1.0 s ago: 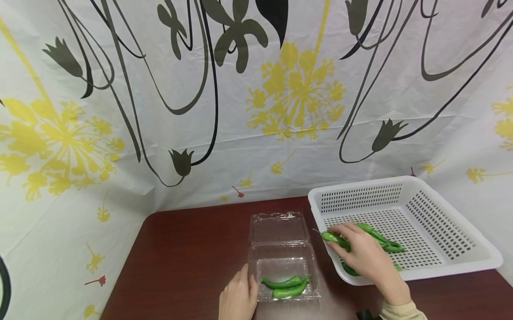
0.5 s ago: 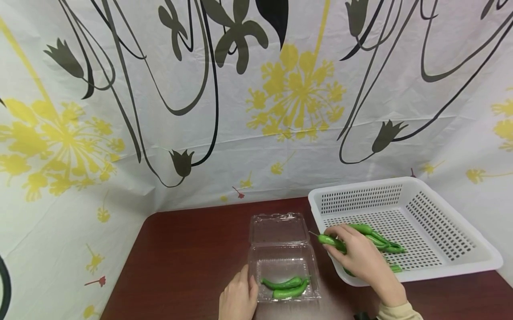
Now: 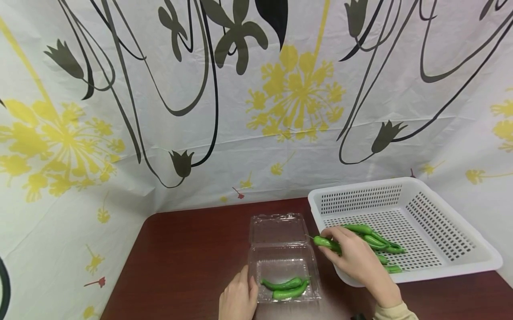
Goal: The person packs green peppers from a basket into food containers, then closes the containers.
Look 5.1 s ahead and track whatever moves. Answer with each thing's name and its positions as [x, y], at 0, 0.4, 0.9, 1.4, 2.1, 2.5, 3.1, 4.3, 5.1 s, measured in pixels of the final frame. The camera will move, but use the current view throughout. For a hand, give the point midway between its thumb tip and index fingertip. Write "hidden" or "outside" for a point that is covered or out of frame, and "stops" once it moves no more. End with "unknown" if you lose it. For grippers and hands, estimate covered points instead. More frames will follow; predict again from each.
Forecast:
short light green pepper: [329, 244] [326, 245] [321, 247] [317, 248] [310, 249] [307, 252] [302, 254] [294, 262] [290, 265]
right hand: [325, 243] [322, 244] [317, 245] [315, 246] [308, 249] [303, 252] [298, 256] [289, 263] [287, 266]

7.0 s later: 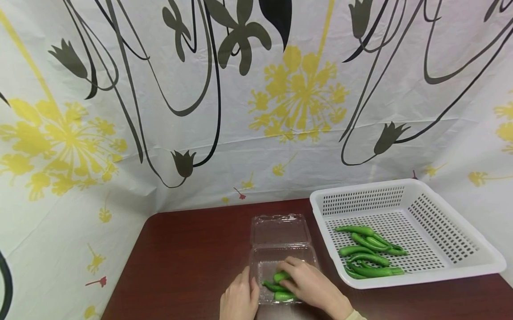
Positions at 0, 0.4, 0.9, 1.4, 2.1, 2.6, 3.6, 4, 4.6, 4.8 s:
right hand: [282, 279] [282, 282] [282, 282] [283, 282] [284, 278] [285, 276] [285, 274] [290, 268] [295, 260] [296, 258]

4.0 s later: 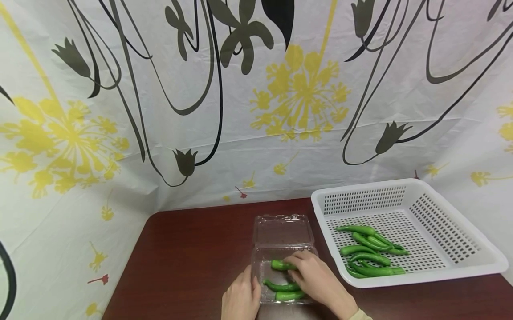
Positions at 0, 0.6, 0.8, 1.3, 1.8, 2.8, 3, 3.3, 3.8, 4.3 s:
right hand: [291, 267] [296, 259] [298, 257] [301, 253] [307, 249] [319, 241] [323, 240] [326, 238] [330, 237] [337, 235]

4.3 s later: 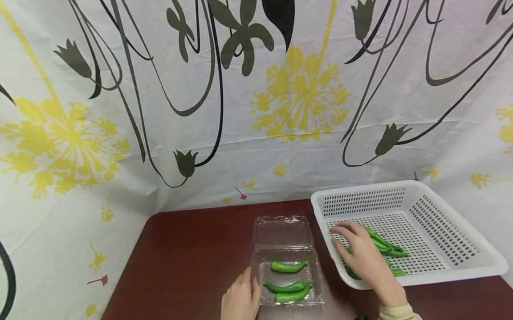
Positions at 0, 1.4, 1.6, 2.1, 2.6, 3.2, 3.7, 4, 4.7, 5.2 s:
long green pepper: [355, 250] [355, 250] [355, 250] [355, 250] [354, 252] [356, 253] [357, 256] [358, 258] stops
right hand: [337, 236] [352, 237] [358, 236] [360, 239] [359, 244] [358, 248] [359, 254] [360, 258] [362, 264] [363, 262]

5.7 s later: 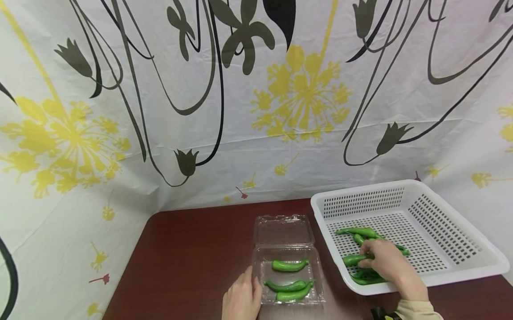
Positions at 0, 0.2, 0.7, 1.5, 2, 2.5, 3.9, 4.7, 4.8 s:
long green pepper: [359, 259] [358, 256] [358, 247] [353, 237] [348, 235] [341, 237] [331, 242] stops
right hand: [364, 260] [364, 258] [364, 251] [357, 241] [351, 238] [343, 239] [332, 245] stops

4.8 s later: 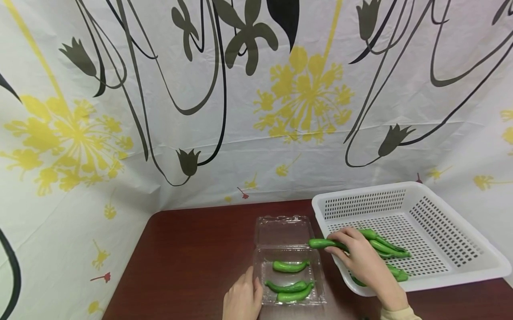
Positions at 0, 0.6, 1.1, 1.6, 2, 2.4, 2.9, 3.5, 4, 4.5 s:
long green pepper: [329, 243] [325, 246] [323, 246] [320, 248] [317, 248] [312, 251] [308, 251] [302, 257] [299, 260] [297, 265]
right hand: [330, 247] [327, 249] [326, 250] [322, 250] [320, 251] [315, 254] [310, 254] [306, 258] [303, 261] [301, 266]

